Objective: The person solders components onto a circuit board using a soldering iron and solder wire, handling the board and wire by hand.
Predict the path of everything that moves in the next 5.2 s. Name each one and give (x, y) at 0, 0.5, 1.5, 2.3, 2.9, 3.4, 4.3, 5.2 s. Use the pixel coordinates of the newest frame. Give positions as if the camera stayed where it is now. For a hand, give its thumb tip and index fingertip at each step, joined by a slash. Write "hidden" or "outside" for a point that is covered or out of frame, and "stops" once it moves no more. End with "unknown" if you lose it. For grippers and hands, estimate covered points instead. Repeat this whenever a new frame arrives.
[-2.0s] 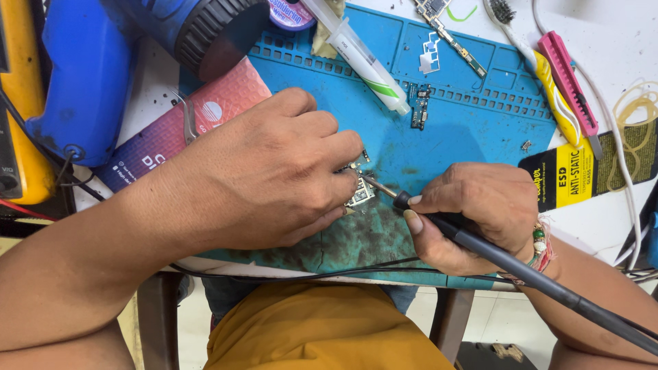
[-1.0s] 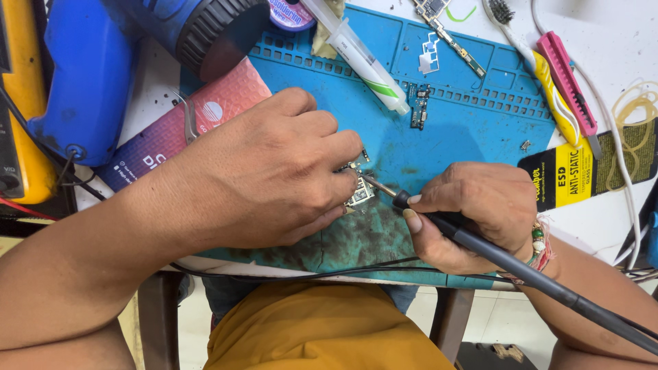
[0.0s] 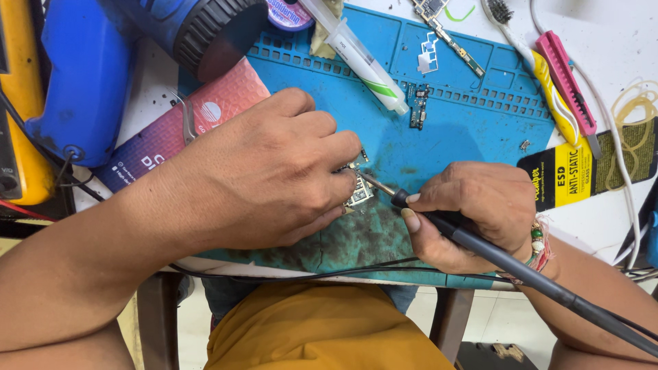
soldering iron: (492, 253) (492, 253) (491, 252) (497, 251) (507, 248) (515, 250) (505, 263) (498, 258)
phone circuit board with metal shields: (357, 185) (357, 185) (357, 185) (356, 184) (348, 182) (348, 170) (353, 176) (368, 185)
left hand: (347, 206)/(321, 190) (346, 207)/(320, 191) (345, 208)/(317, 192) (341, 216)/(321, 193) (325, 213)/(325, 154) (342, 210)/(318, 162) (348, 206)/(330, 148) (339, 216)/(315, 204)
right hand: (408, 211)/(417, 201) (411, 210)/(419, 200) (408, 209)/(418, 200) (416, 203)/(428, 197) (430, 194)/(445, 189) (435, 193)/(450, 188) (423, 216)/(436, 210) (420, 217)/(432, 213)

